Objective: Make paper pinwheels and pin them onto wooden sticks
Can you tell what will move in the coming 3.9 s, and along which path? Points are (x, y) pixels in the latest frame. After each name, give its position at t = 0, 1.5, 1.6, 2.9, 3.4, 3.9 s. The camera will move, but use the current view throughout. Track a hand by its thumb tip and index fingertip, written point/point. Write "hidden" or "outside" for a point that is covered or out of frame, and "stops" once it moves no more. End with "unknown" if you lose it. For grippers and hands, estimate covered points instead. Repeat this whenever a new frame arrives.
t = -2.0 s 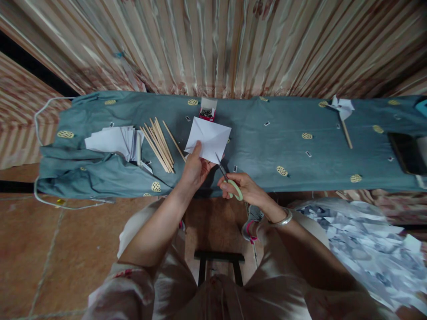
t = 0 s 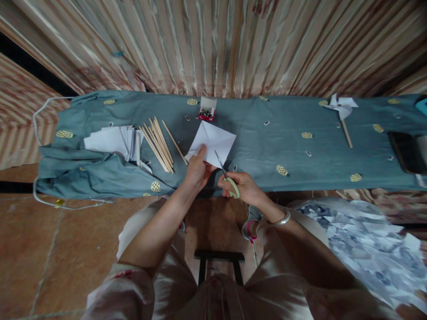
white paper square: (212, 144) (211, 142) (209, 141) (225, 153) (225, 151) (224, 146)
green-handled scissors: (225, 175) (225, 177) (226, 178) (259, 151) (252, 153) (241, 158)
left hand: (206, 145)/(209, 141) (203, 143)/(208, 141) (201, 142)/(206, 139) (219, 152)/(220, 153) (211, 138)/(222, 144) (223, 149)/(223, 150)
right hand: (216, 184)/(220, 188) (217, 186)/(220, 189) (218, 187)/(221, 189) (247, 153)/(247, 154) (239, 160)/(242, 156) (228, 161)/(231, 161)

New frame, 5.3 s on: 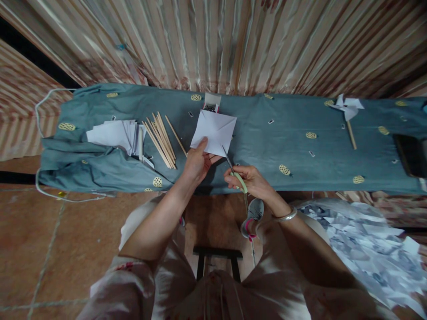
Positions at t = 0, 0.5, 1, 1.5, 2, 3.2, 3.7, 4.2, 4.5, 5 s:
white paper square: (214, 132) (213, 133) (216, 136) (218, 139) (219, 139) (220, 139) (220, 136) (238, 145) (243, 144) (239, 146)
green-handled scissors: (233, 170) (232, 170) (232, 170) (233, 169) (233, 169) (232, 170) (249, 175) (279, 160) (277, 152) (272, 148)
left hand: (209, 136)/(211, 136) (208, 137)/(210, 135) (211, 139)/(213, 138) (213, 141)/(215, 139) (214, 142)/(216, 142) (214, 143)/(217, 140) (214, 140)/(215, 137) (234, 147)/(238, 146) (242, 149)/(245, 149) (240, 158)/(236, 163)
right hand: (224, 180)/(226, 182) (222, 182)/(227, 182) (223, 182)/(227, 182) (223, 181)/(227, 182) (223, 181)/(227, 181) (223, 180)/(229, 181) (245, 186)/(249, 181) (278, 168)/(285, 158) (278, 161)/(286, 150) (276, 151)/(276, 149)

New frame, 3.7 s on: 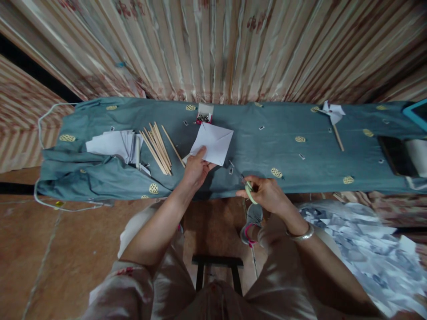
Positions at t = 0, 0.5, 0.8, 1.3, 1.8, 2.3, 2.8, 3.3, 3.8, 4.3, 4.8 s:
white paper square: (213, 143) (231, 151) (234, 150) (231, 152) stops
green-handled scissors: (243, 180) (271, 164) (268, 157) (264, 152) (260, 149) (266, 153) stops
green and white glue stick: hidden (198, 151) (198, 151) (198, 151) (198, 151) (232, 160) (251, 146) (257, 139) (248, 140) (241, 139) (239, 140)
white glue stick cap: hidden (188, 160) (188, 160) (188, 160) (202, 166) (217, 173) (204, 159) (203, 151) (202, 144) stops
left hand: (207, 147)/(209, 144) (227, 153)/(230, 152) (234, 154)/(237, 154) (232, 163)/(229, 168) (196, 161)/(192, 150) (224, 167)/(225, 166) (213, 160)/(215, 152) (215, 155)/(222, 145) (235, 176)/(235, 161) stops
right hand: (238, 189)/(242, 185) (270, 172)/(276, 162) (270, 165)/(277, 154) (267, 156)/(267, 153) (260, 152)/(258, 149) (228, 162)/(223, 160) (255, 138)/(246, 149) (250, 140)/(246, 144) (236, 144)/(242, 148) (230, 146)/(238, 147) (229, 147)/(237, 149)

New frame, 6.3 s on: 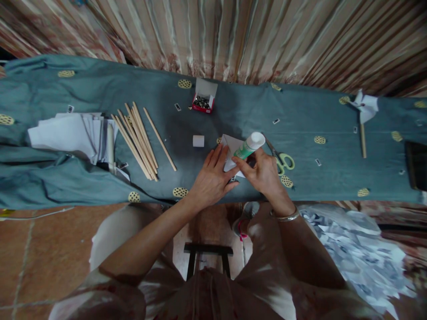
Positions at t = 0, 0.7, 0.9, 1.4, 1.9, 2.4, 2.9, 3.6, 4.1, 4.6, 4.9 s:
white paper square: (232, 154) (233, 154) (232, 154) (232, 154) (233, 154) (232, 154) (231, 153) (237, 156) (244, 163) stops
green and white glue stick: (248, 148) (254, 142) (250, 141) (248, 146) (251, 147) (249, 143) (243, 152) (282, 140) (279, 146) (259, 153) (255, 159)
white glue stick cap: (199, 141) (199, 141) (199, 141) (199, 141) (199, 141) (199, 141) (199, 141) (199, 141) (202, 141) (215, 156) (219, 164)
left hand: (238, 185)/(241, 166) (237, 184)/(243, 165) (238, 184)/(243, 165) (238, 184)/(241, 167) (237, 184)/(243, 167) (238, 184)/(242, 168) (237, 184)/(240, 168) (237, 184)/(242, 167) (204, 153)/(210, 133) (220, 163)/(218, 151) (222, 169)/(222, 158)
right hand: (234, 157)/(242, 157) (238, 152)/(246, 153) (236, 150)/(243, 152) (233, 156)/(241, 156) (237, 157)/(245, 155) (235, 153)/(242, 152) (231, 160)/(237, 156) (258, 145)/(261, 146) (277, 141)/(265, 147) (259, 152)/(251, 156) (257, 159)/(249, 161)

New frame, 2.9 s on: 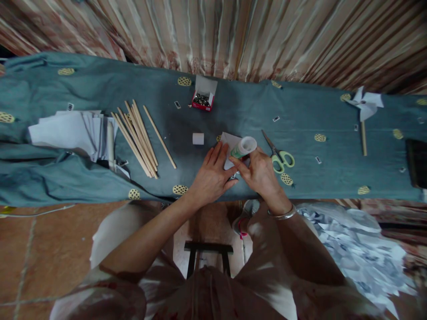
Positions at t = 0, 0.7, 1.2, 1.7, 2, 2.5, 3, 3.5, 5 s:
white paper square: (230, 150) (236, 153) (243, 159) stops
green and white glue stick: (242, 149) (281, 137) (279, 142) (258, 150) (254, 156) (250, 160) (246, 163) (237, 166) (193, 147)
white glue stick cap: (198, 139) (198, 139) (202, 138) (215, 154) (219, 161) (219, 164) (220, 168) (218, 173) (181, 159)
left hand: (237, 182)/(239, 166) (237, 182)/(242, 165) (204, 151)/(210, 130) (219, 160)/(218, 148) (222, 166)/(222, 155) (221, 169)/(223, 157) (222, 171)/(225, 161) (226, 176)/(224, 162) (234, 175)/(235, 171)
right hand: (231, 158)/(237, 154) (258, 142)/(261, 144) (277, 138)/(265, 144) (258, 149)/(250, 153) (256, 155)/(249, 158) (251, 160)/(244, 160) (242, 164)/(234, 163) (226, 167)/(227, 169) (257, 173)/(243, 162)

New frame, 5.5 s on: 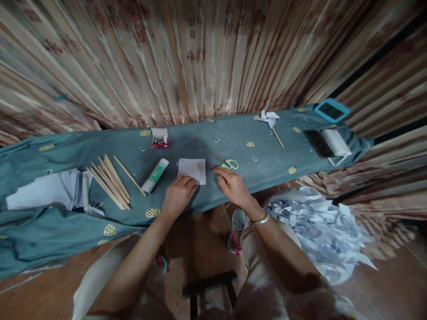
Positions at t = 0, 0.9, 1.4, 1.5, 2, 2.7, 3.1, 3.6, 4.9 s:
white paper square: (192, 171) (201, 180) (201, 180) (204, 182) (202, 180) (200, 180) (201, 180) (201, 179) (199, 176)
left hand: (196, 186)/(198, 184) (199, 197)/(202, 194) (198, 194)/(202, 192) stops
right hand: (220, 177)/(211, 172) (204, 196)/(201, 195) (211, 181)/(211, 178) (230, 168)/(233, 157) (210, 188)/(207, 186) (205, 189)/(203, 188) (208, 194)/(200, 192) (208, 194)/(199, 191) (207, 193)/(196, 186)

